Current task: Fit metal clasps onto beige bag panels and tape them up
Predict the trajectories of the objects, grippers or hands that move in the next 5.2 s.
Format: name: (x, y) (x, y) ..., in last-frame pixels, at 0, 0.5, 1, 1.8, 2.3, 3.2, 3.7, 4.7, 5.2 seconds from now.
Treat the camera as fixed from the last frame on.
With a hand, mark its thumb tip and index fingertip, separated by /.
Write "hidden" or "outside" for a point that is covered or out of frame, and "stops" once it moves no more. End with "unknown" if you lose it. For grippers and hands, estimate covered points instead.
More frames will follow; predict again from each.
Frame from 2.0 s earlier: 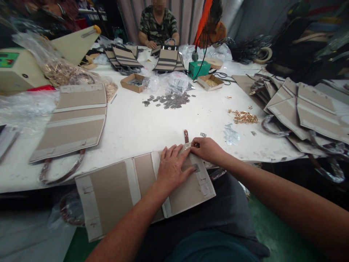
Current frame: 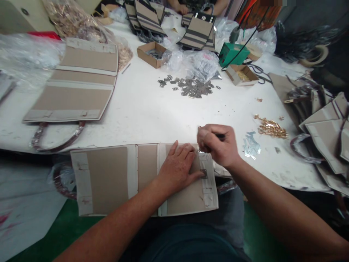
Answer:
beige bag panel with handles: (147, 175) (149, 175) (150, 178) (152, 182) (151, 182) (151, 185) (149, 185) (146, 234) outside
dark-handled hand tool: (215, 138) (225, 144) (240, 179) (236, 179) (239, 177) (229, 181) (213, 190) (251, 243) (239, 208)
small silver metal plate: (203, 154) (203, 154) (203, 154) (203, 154) (203, 154) (203, 154) (203, 154) (200, 156) (193, 173)
left hand: (204, 173)/(198, 152) (205, 173)/(199, 154) (206, 175)/(200, 157) (202, 211)/(209, 180) (206, 217)/(209, 180) (204, 220)/(208, 181) (203, 220)/(209, 179) (216, 259)/(223, 216) unknown
right hand: (201, 129)/(210, 147) (217, 132)/(219, 150) (240, 166)/(235, 181) (239, 163)/(235, 176) (242, 162)/(238, 176) (221, 168)/(223, 183) (200, 187)/(210, 199) (235, 241)/(222, 225) unknown

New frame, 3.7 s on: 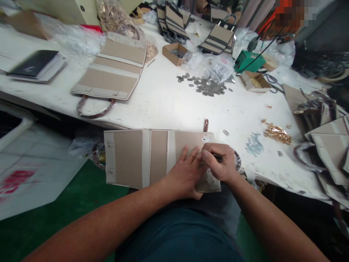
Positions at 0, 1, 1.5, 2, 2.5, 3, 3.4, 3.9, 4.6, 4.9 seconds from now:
beige bag panel with handles: (159, 159) (160, 177) (206, 196) (292, 231) (239, 188) (250, 170) (246, 166) (244, 172) (249, 184) (241, 181)
dark-handled hand tool: (216, 157) (241, 206) (235, 175) (229, 146) (224, 119) (222, 144) (221, 136) (214, 139) (210, 144) (211, 139)
small silver metal plate: (207, 138) (208, 138) (200, 152) (192, 166) (185, 178) (192, 174) (192, 173) (191, 176) (190, 180) (187, 174)
left hand: (202, 195)/(211, 161) (211, 210)/(221, 174) unknown
right hand: (206, 153)/(212, 165) (228, 199)/(218, 192) unknown

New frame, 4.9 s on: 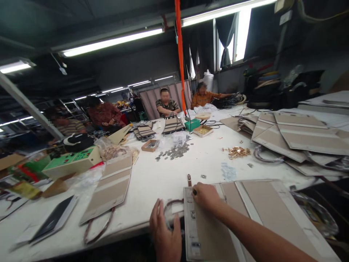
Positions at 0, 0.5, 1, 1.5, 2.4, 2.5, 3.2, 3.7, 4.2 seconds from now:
beige bag panel with handles: (240, 217) (240, 213) (235, 209) (234, 211) (230, 212) (229, 212) (227, 217) (226, 216) (233, 216)
dark-handled hand tool: (195, 192) (208, 178) (219, 167) (229, 157) (228, 155) (227, 156) (195, 184) (195, 185) (195, 188)
small silver metal plate: hidden hidden hidden hidden hidden (227, 162) (190, 193) stops
left hand: (175, 214)/(166, 202) (191, 203)/(189, 191) (191, 202)/(190, 191) (190, 202)/(188, 190) (192, 205)/(188, 191) (192, 205)/(188, 191) (194, 207)/(188, 191) (195, 207)/(188, 191) (188, 192)/(187, 189)
right hand: (196, 193)/(196, 194) (197, 196)/(197, 195) (195, 196)/(194, 195) (228, 159)/(227, 158) (229, 162)/(230, 162) (229, 162)/(230, 162) (193, 193)/(191, 193) (194, 192)/(192, 193) (194, 192)/(194, 191)

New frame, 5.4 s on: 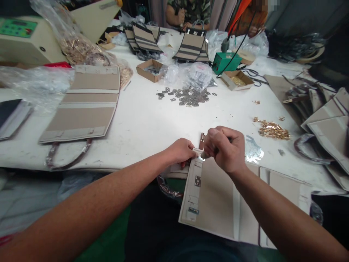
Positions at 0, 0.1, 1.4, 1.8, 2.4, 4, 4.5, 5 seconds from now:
beige bag panel with handles: (248, 202) (249, 202) (232, 192) hidden hidden (339, 120) stops
beige bag panel with handles: (87, 100) (87, 100) (87, 100) (87, 100) (58, 101) hidden hidden outside
small silver metal plate: (201, 158) (200, 158) (248, 178) hidden hidden hidden hidden hidden
left hand: (196, 156)/(194, 156) (197, 156)/(193, 157) (250, 169)/(239, 169) (171, 129)/(172, 124) (92, 123)/(93, 123) unknown
right hand: (208, 131)/(215, 151) (203, 130)/(211, 151) (286, 191)/(273, 185) unknown

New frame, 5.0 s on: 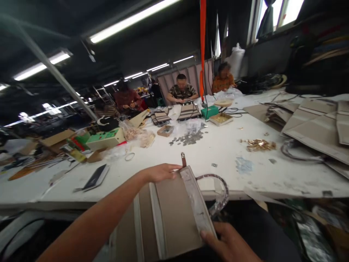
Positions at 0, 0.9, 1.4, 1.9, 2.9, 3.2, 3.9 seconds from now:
beige bag panel with handles: (153, 222) (161, 192) (164, 186) (167, 177) (168, 179) (163, 190) (158, 192)
small silver metal plate: hidden hidden hidden hidden hidden (248, 161) (203, 176)
left hand: (178, 180)/(185, 170) (198, 184)/(198, 179) (201, 186)/(203, 182) unknown

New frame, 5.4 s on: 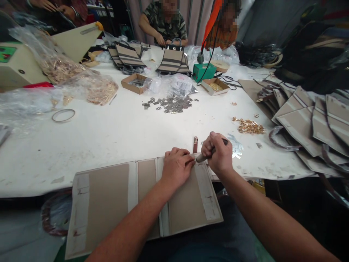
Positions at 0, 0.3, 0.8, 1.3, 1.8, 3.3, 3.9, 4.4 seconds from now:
dark-handled hand tool: (210, 151) (208, 147) (200, 142) (187, 147) (203, 150) (215, 185) (213, 185) (211, 179)
left hand: (194, 161)/(195, 160) (190, 157)/(187, 153) (188, 156)/(185, 157) (189, 156)/(184, 158) (190, 156)/(186, 158) (205, 228)/(208, 190) stops
right hand: (213, 131)/(216, 146) (199, 137)/(205, 151) (183, 140)/(194, 153) (175, 147)/(187, 156) (196, 142)/(205, 155) (209, 186)/(208, 184) (209, 185)/(208, 185) (207, 179)/(209, 182)

